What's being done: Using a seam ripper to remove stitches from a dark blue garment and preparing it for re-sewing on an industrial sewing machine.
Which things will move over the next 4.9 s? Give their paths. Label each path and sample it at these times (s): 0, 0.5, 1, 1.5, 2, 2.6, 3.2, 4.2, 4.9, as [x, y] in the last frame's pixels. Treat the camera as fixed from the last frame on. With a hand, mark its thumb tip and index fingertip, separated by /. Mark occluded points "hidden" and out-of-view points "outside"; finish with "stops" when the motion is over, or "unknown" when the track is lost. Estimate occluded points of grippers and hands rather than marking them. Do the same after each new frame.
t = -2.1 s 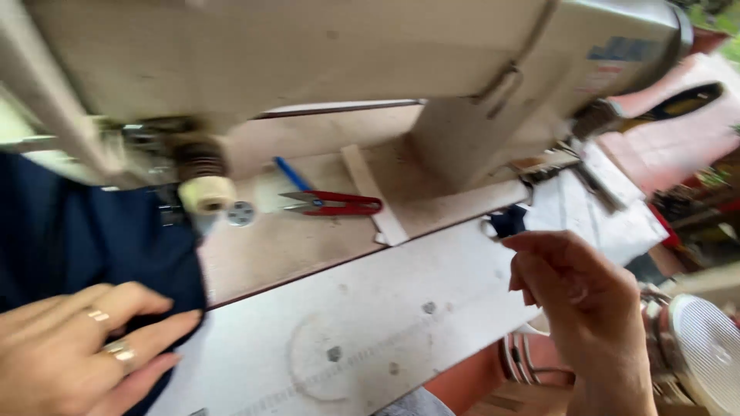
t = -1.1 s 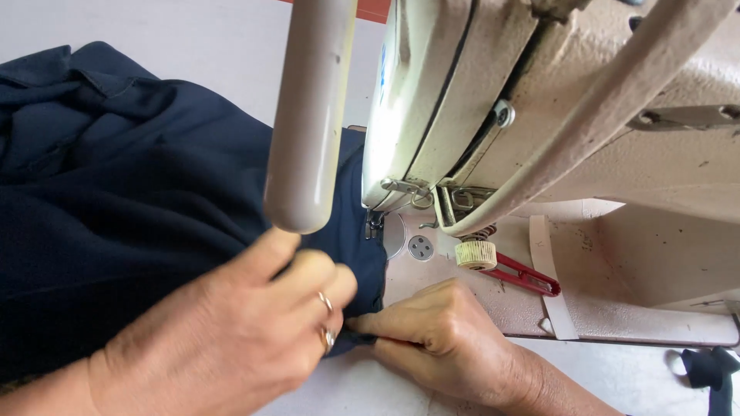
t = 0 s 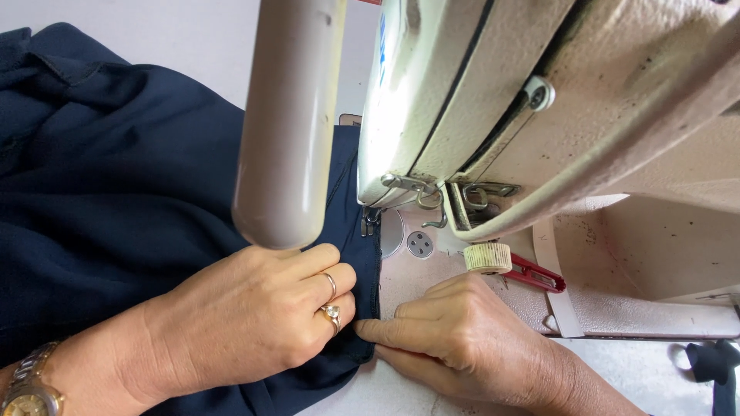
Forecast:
left hand: [346, 287]/[318, 311] [345, 287]/[335, 298] [333, 278]/[316, 311] [321, 269]/[324, 293] [320, 274]/[330, 288] [326, 302]/[338, 286] [330, 306]/[360, 265] [326, 277]/[355, 268] [339, 288]/[366, 268]
right hand: [373, 341]/[357, 326] [372, 354]/[356, 321] [410, 301]/[373, 286] [414, 313]/[371, 304] stops

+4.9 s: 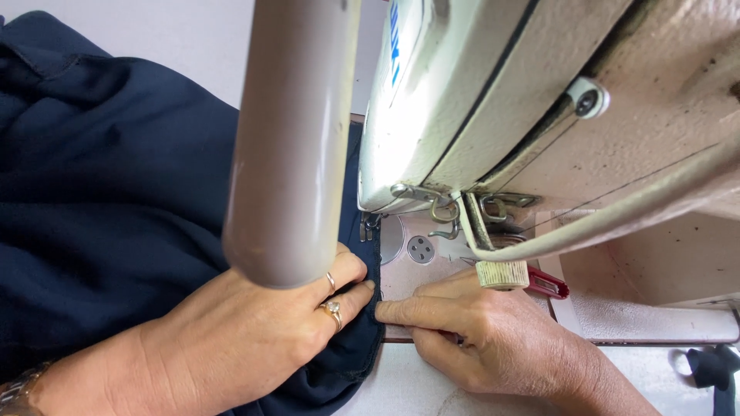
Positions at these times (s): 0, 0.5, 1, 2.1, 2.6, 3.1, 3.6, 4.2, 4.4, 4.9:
left hand: [338, 300]/[367, 278] [323, 315]/[375, 278] [330, 305]/[371, 278] [333, 300]/[376, 265] [342, 295]/[372, 271] [332, 291]/[369, 263] [337, 291]/[367, 260] [347, 297]/[369, 261] [345, 301]/[360, 272] [339, 323]/[361, 274]
right hand: [421, 324]/[375, 316] [421, 281]/[387, 268] [404, 276]/[371, 259] [408, 269]/[375, 253] [403, 280]/[373, 258] [405, 275]/[374, 255] [420, 261]/[384, 242] [415, 286]/[376, 286] [406, 307]/[366, 297] [378, 332]/[366, 312]

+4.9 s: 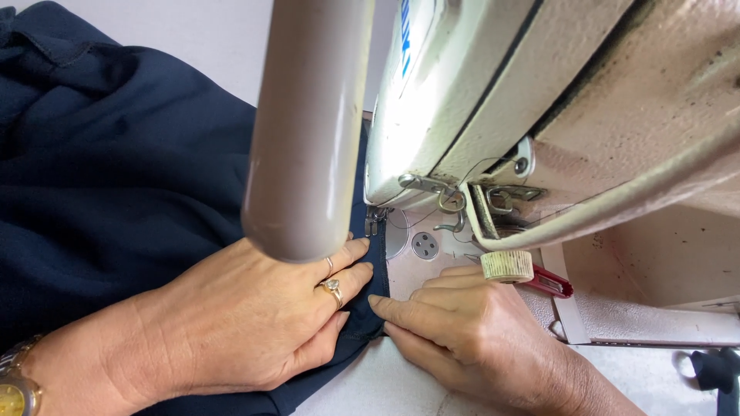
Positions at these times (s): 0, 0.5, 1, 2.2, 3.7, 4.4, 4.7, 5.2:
left hand: [347, 314]/[368, 267] [350, 320]/[367, 270] [359, 321]/[372, 274] [350, 293]/[363, 270] [351, 327]/[375, 269] [344, 337]/[367, 283] [339, 312]/[385, 254] [339, 315]/[381, 257]
right hand: [384, 324]/[373, 305] [385, 324]/[370, 306] [387, 325]/[371, 304] [416, 261]/[381, 241] [408, 283]/[379, 261] [409, 277]/[378, 260] [408, 275]/[375, 249] [421, 265]/[383, 250]

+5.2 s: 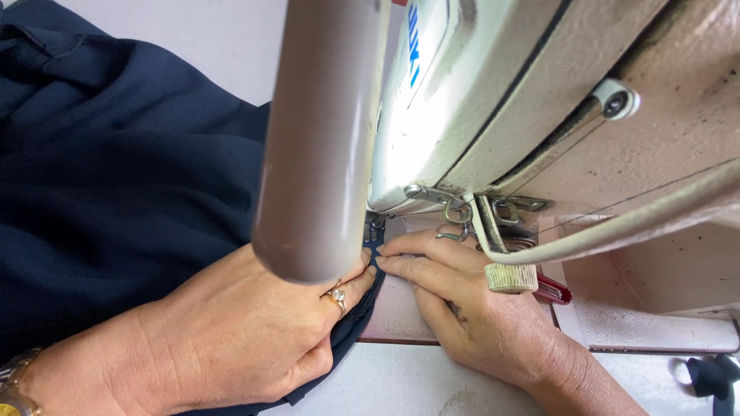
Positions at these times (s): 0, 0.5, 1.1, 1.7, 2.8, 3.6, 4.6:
dark blue garment: [164, 191] [163, 188] [151, 193] [151, 194] [139, 196] [156, 193] [160, 198]
left hand: [336, 324]/[379, 265] [334, 307]/[384, 254] [346, 302]/[327, 308] [369, 311]/[338, 309] [317, 284]/[335, 293] [367, 377]/[359, 273] [360, 383]/[377, 272]
right hand: [420, 274]/[382, 258] [417, 271]/[378, 252] [395, 286]/[364, 262] [393, 293]/[365, 262] [387, 326]/[376, 316] [379, 335]/[373, 329] [410, 278]/[380, 271]

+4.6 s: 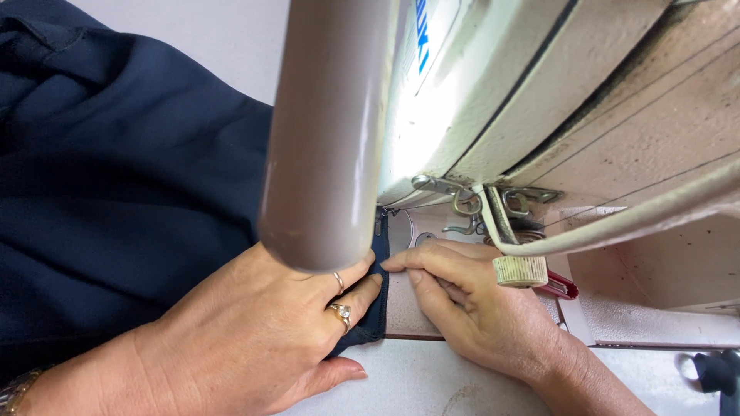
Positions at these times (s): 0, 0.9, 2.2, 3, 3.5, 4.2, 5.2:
blue seam ripper: hidden [462, 234] [424, 257] [425, 262] [421, 261] [426, 264] [426, 262]
left hand: [362, 378]/[378, 268] [340, 347]/[373, 284] [345, 339]/[365, 306] [334, 343]/[373, 298] [339, 345]/[376, 280] stops
right hand: [412, 273]/[382, 267] [521, 235]/[546, 253] [421, 262]/[414, 253] [419, 265]/[407, 260] [417, 263]/[403, 257] [417, 264]/[407, 264] [417, 264]/[405, 263]

